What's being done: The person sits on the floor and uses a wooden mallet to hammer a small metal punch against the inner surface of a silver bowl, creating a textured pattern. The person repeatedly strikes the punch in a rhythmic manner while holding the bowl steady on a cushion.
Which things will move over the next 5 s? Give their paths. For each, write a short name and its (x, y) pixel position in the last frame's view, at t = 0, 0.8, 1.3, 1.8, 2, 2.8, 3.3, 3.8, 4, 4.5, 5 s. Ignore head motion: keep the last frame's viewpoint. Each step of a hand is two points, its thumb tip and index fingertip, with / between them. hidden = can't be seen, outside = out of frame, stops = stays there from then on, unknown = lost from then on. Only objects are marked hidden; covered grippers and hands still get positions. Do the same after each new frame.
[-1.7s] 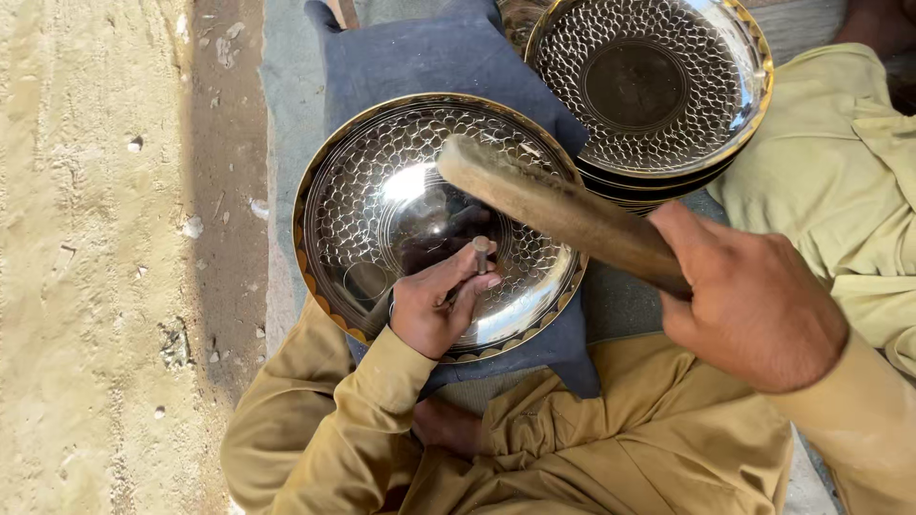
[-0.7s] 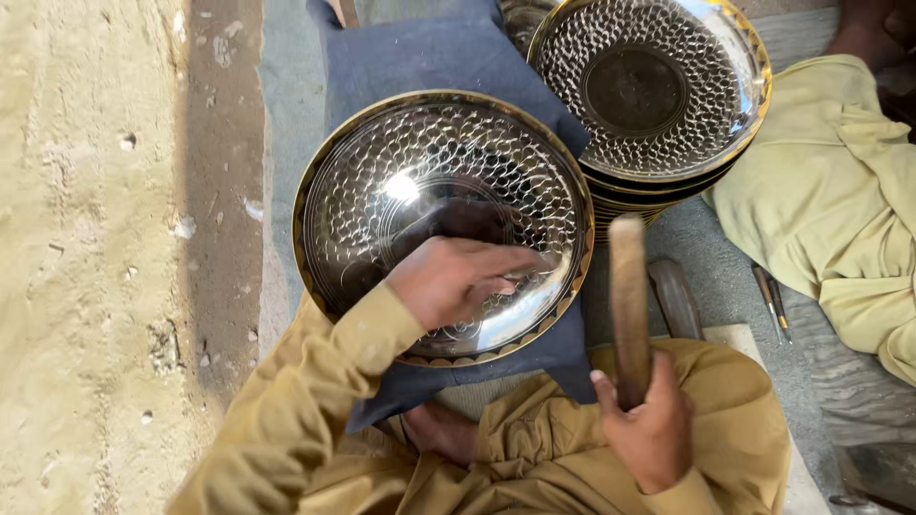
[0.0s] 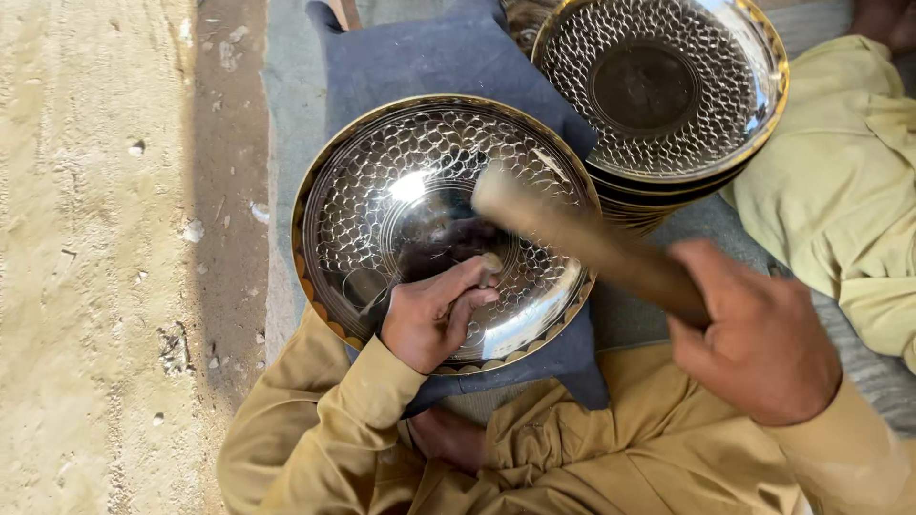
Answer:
wooden mallet: (601, 250) (534, 260) (589, 253) (651, 358) (650, 322) (559, 257) (581, 287) (690, 347) (625, 338) (612, 318) (562, 274)
small metal punch: (488, 267) (478, 287) (489, 274) (540, 306) (512, 268) (473, 272) (483, 284) (527, 296) (524, 299) (485, 269) (477, 276)
left hand: (481, 297)/(489, 261) (479, 295)/(483, 271) (487, 298)/(491, 267) (489, 305)/(539, 296) (499, 299)/(526, 264) (474, 285)/(470, 256) (470, 298)/(486, 262) (476, 306)/(522, 285) (483, 310)/(526, 287) (474, 296)/(487, 261) (461, 292)/(479, 260)
right hand: (675, 320)/(677, 258) (657, 304)/(631, 242) (685, 334)/(674, 272) (604, 384)/(631, 368) (621, 382)/(655, 365) (651, 299)/(636, 247) (658, 337)/(652, 283) (625, 374)/(659, 366) (612, 380)/(640, 365) (610, 382)/(640, 350) (623, 320)/(624, 270)

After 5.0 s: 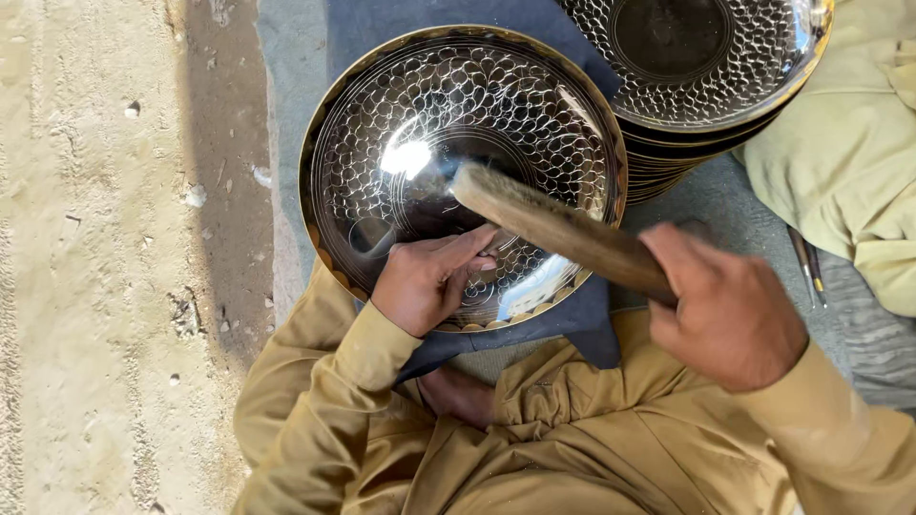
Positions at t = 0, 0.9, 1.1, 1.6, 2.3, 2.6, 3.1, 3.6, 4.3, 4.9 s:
wooden mallet: (580, 239) (599, 288) (596, 307) (644, 259) (492, 209) (539, 228) (589, 302) (587, 307) (542, 241) (475, 226)
small metal punch: (488, 243) (515, 256) (528, 268) (502, 248) (426, 247) (455, 256) (504, 266) (533, 270) (455, 251) (407, 269)
left hand: (472, 260)/(490, 226) (487, 276)/(513, 244) (489, 280)/(533, 263) (472, 268)/(499, 236) (454, 263)/(443, 252) (463, 270)/(457, 250) (484, 280)/(508, 252) (474, 275)/(529, 263) (461, 267)/(457, 234) (446, 276)/(419, 268)
right hand: (645, 287)/(647, 232) (639, 348)/(650, 314) (612, 355)/(634, 338) (647, 321)/(683, 290) (595, 232)/(580, 199) (657, 265)/(640, 215) (617, 357)/(639, 331) (571, 359)/(597, 343) (622, 276)/(610, 225) (547, 236)/(512, 171)

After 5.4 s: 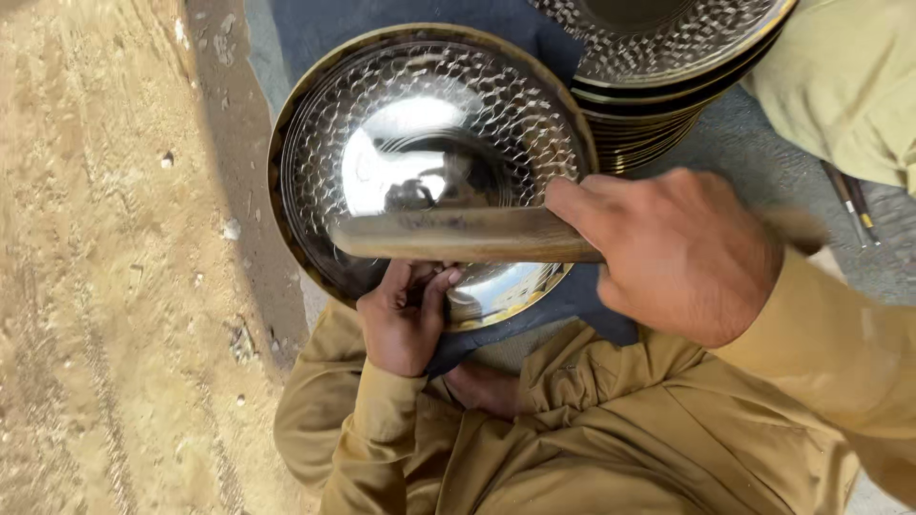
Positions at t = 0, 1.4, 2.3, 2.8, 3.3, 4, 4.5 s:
wooden mallet: (515, 235) (431, 223) (584, 140) (520, 223) (573, 243) (624, 260) (432, 177)
small metal punch: (425, 269) (390, 273) (410, 275) (422, 277) (470, 258) (433, 251) (399, 275)
left hand: (451, 274)/(438, 252) (430, 278)/(410, 276) (428, 289)/(401, 277) (448, 278)/(426, 259) (469, 283)/(472, 246) (451, 279)/(448, 244) (436, 281)/(406, 273)
right hand: (603, 261)/(569, 202) (512, 217)/(486, 180) (434, 214)/(429, 166) (586, 224)/(567, 185) (660, 291)/(640, 223) (605, 330)/(639, 309) (548, 211)/(522, 168)

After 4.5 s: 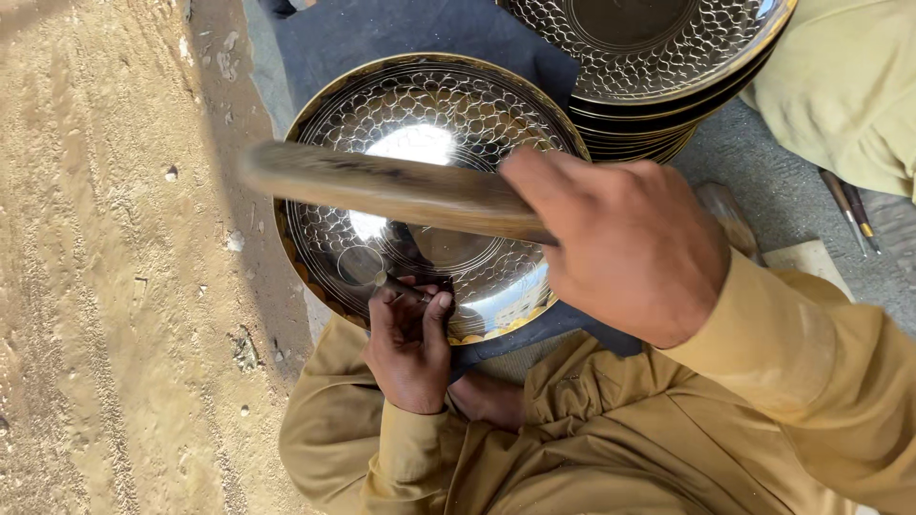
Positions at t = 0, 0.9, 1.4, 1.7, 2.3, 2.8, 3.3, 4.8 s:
wooden mallet: (437, 197) (453, 198) (489, 217) (590, 267) (627, 344) (627, 329) (645, 305) (495, 231)
small metal punch: (405, 290) (412, 293) (433, 272) (480, 273) (532, 315) (527, 300) (529, 293) (431, 294)
left hand: (441, 296)/(412, 288) (458, 296)/(426, 299) (465, 293)/(444, 271) (478, 300)/(482, 260) (492, 327)/(533, 303) (495, 323)/(531, 294) (506, 313)/(538, 281) (466, 295)/(436, 291)
right hand: (548, 228)/(522, 187) (525, 199)/(497, 152) (615, 249)/(576, 206) (662, 317)/(652, 261) (612, 388)/(631, 349) (627, 368)/(655, 349) (646, 368)/(671, 330) (552, 209)/(530, 180)

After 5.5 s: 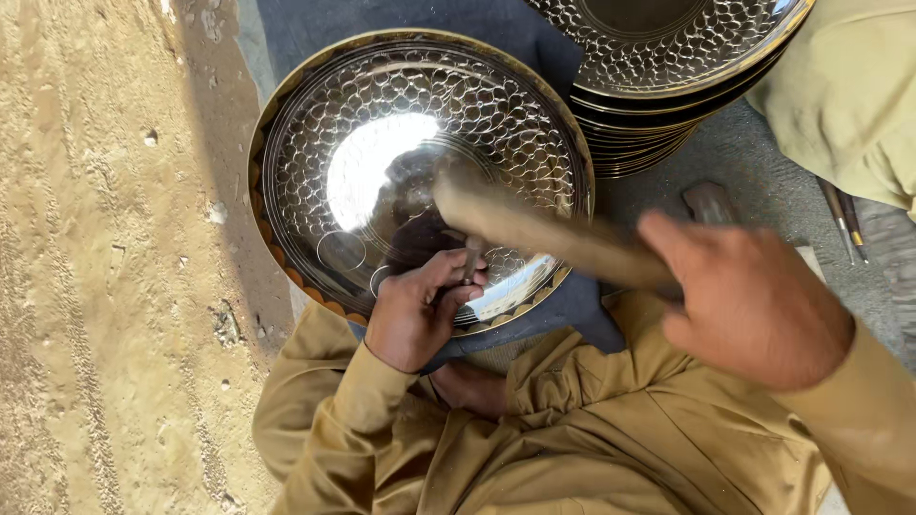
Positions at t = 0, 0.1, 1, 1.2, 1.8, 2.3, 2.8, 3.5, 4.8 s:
wooden mallet: (572, 240) (604, 259) (617, 325) (605, 291) (511, 166) (546, 218) (526, 126) (648, 289) (527, 219)
small metal punch: (471, 260) (483, 267) (532, 296) (520, 273) (431, 271) (453, 262) (442, 256) (543, 275) (453, 255)
left hand: (471, 292)/(478, 257) (478, 297)/(490, 257) (476, 291)/(534, 286) (463, 299)/(512, 263) (465, 285)/(442, 273) (470, 285)/(457, 261) (465, 281)/(443, 246) (497, 290)/(548, 262) (464, 278)/(449, 258)
right hand: (678, 304)/(649, 239) (661, 325)/(665, 274) (633, 363)/(657, 333) (649, 343)/(665, 294) (619, 226)/(594, 151) (670, 251)/(627, 192) (634, 213)/(627, 142) (662, 355)/(685, 315) (636, 252)/(599, 192)

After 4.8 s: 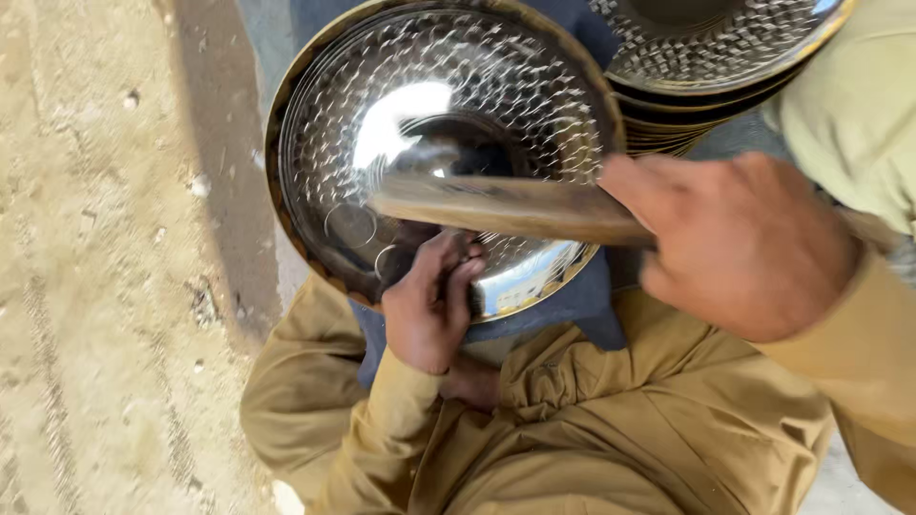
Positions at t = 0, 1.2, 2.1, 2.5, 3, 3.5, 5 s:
wooden mallet: (544, 210) (648, 260) (581, 178) (506, 219) (457, 203) (538, 187) (465, 242)
small metal punch: (461, 243) (544, 263) (460, 237) (431, 268) (411, 277) (448, 233) hidden
left hand: (470, 268)/(456, 245) (500, 275)/(548, 243) (466, 257)/(469, 223) (462, 260)/(439, 261) (456, 266)/(427, 265) (469, 256)/(462, 224) (451, 266)/(426, 251)
right hand: (653, 253)/(622, 188) (682, 332)/(702, 276) (682, 244)/(678, 181) (571, 204)/(572, 173) (511, 185)/(507, 143) (675, 206)/(643, 156) (527, 220)/(527, 185)

